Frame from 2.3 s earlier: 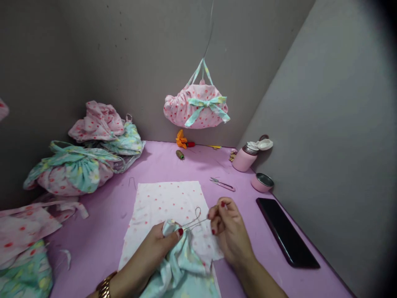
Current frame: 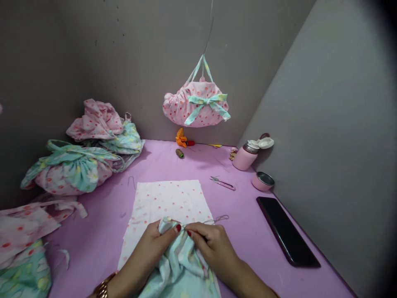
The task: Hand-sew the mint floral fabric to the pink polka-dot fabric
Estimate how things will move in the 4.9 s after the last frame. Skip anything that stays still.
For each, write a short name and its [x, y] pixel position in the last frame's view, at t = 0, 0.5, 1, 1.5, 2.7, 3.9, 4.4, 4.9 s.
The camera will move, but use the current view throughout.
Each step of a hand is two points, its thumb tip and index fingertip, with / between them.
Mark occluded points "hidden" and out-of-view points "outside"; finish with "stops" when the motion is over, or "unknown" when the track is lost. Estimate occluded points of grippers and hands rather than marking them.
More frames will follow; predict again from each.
mint floral fabric: [180, 263] [181, 265] [182, 264] [181, 265] [181, 266] [177, 280] [176, 293] [177, 297]
sewing needle with thread: [185, 228] [185, 229] [186, 229] [187, 231] [206, 216] hidden hidden hidden
left hand: [184, 226]/[182, 236] [180, 229]/[180, 235] [182, 228]/[178, 239] [187, 230]/[180, 239] [189, 231]/[181, 241] [175, 230]/[180, 238] [171, 238]/[178, 241] [169, 240]/[178, 242]
right hand: [192, 232]/[179, 231] [190, 234]/[183, 235] [188, 233]/[187, 239] [189, 233]/[186, 238] [209, 211]/[207, 216] unknown

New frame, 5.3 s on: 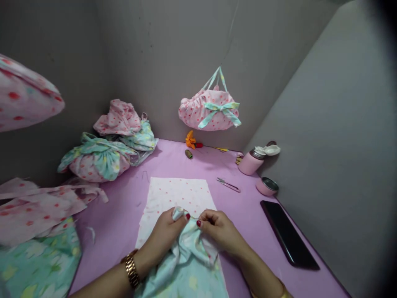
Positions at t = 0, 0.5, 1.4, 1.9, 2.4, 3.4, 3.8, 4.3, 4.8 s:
mint floral fabric: [187, 258] [191, 253] [189, 250] [188, 254] [189, 252] [191, 245] stops
sewing needle with thread: [195, 219] [200, 217] [273, 203] hidden hidden hidden hidden hidden [207, 202]
left hand: [190, 216]/[189, 223] [193, 217]/[190, 226] [187, 211]/[183, 220] [185, 210]/[184, 217] [188, 206]/[183, 215] [190, 212]/[188, 220] [188, 210]/[182, 220] [191, 213]/[185, 222] [193, 213]/[184, 224]
right hand: [196, 223]/[198, 228] [205, 214]/[201, 219] [286, 198]/[285, 199] unknown

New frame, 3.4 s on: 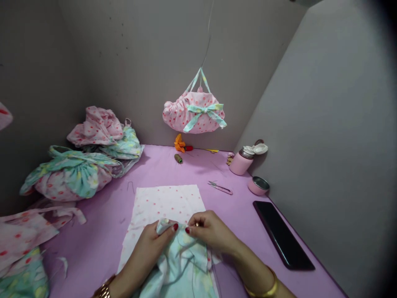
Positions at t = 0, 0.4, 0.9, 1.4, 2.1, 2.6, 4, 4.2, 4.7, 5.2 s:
mint floral fabric: [180, 263] [180, 261] [180, 262] [180, 262] [181, 254] [181, 252] [183, 256] [183, 257] [183, 259] [182, 263]
pink thread snips: [221, 188] [221, 188] [221, 188] [217, 186] [198, 212] [194, 218] [189, 216] [185, 223] [220, 196] [224, 199]
left hand: [178, 224]/[177, 233] [175, 222]/[169, 234] [180, 225]/[173, 236] [180, 225]/[172, 238] [177, 221]/[174, 233] [177, 220]/[175, 231] [178, 227]/[177, 238] [177, 230]/[180, 238] [176, 224]/[174, 236] [176, 223]/[169, 235]
right hand: [188, 229]/[187, 230] [187, 229]/[189, 235] [188, 229]/[188, 235] [214, 195]/[214, 188] [199, 210]/[198, 216] [193, 218]/[192, 226] [189, 218]/[187, 224] [186, 227]/[182, 229] [218, 197]/[215, 196] [199, 208]/[200, 213]

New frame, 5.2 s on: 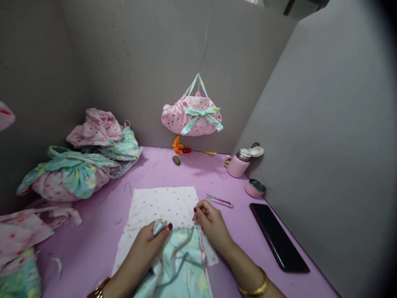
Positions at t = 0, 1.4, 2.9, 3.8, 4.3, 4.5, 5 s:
sewing needle with thread: [195, 212] [179, 227] [179, 231] [178, 230] [175, 233] [201, 213] [251, 192]
left hand: [172, 225]/[165, 237] [174, 230]/[177, 236] [178, 228]/[171, 238] [180, 228]/[176, 239] [180, 232]/[176, 239] [177, 230]/[173, 241] [176, 229]/[176, 239]
right hand: [196, 209]/[196, 215] [183, 229]/[178, 227] [179, 232]/[179, 238] [178, 229]/[180, 232] [178, 230]/[175, 235] [208, 199]/[208, 203] [256, 191]/[263, 194]

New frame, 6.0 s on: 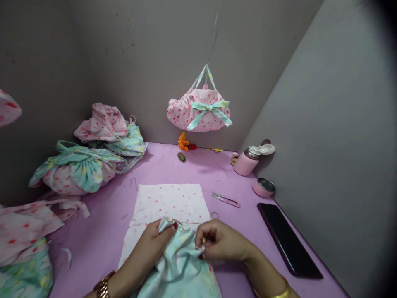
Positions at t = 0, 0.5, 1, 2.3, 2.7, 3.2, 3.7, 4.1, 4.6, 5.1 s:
sewing needle with thread: [195, 228] [189, 225] [213, 199] hidden hidden hidden hidden hidden [217, 208] [207, 201]
pink thread snips: [226, 199] [226, 199] [226, 199] [229, 197] [217, 241] [213, 241] [236, 219] [244, 234] stops
left hand: [181, 225]/[180, 234] [181, 228]/[180, 237] [180, 228]/[179, 240] [175, 219]/[173, 227] [176, 220]/[173, 229] [175, 220]/[174, 228] [175, 220]/[174, 227] [174, 220]/[173, 227] [175, 219]/[174, 227] [175, 221]/[174, 230]
right hand: [198, 259]/[195, 253] [189, 224]/[190, 228] [213, 199]/[213, 205] [225, 197]/[225, 202] [216, 241]/[210, 245] [212, 242]/[205, 242] [234, 221]/[230, 219] [196, 229]/[190, 233] [219, 207]/[215, 209] [207, 201]/[205, 200]

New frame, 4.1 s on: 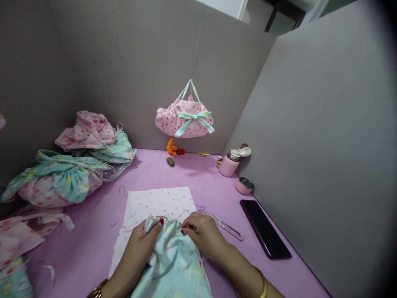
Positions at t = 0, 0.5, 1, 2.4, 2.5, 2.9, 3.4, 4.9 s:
sewing needle with thread: hidden [204, 206] [194, 201] [174, 228] [171, 231] [201, 202] [172, 223] [171, 223]
right hand: [185, 229]/[180, 232] [205, 206]/[202, 208] [195, 201]/[193, 200] [177, 233]/[174, 230] [175, 232]/[172, 231] [200, 204]/[198, 202] [177, 225]/[170, 230] [177, 226]/[169, 230]

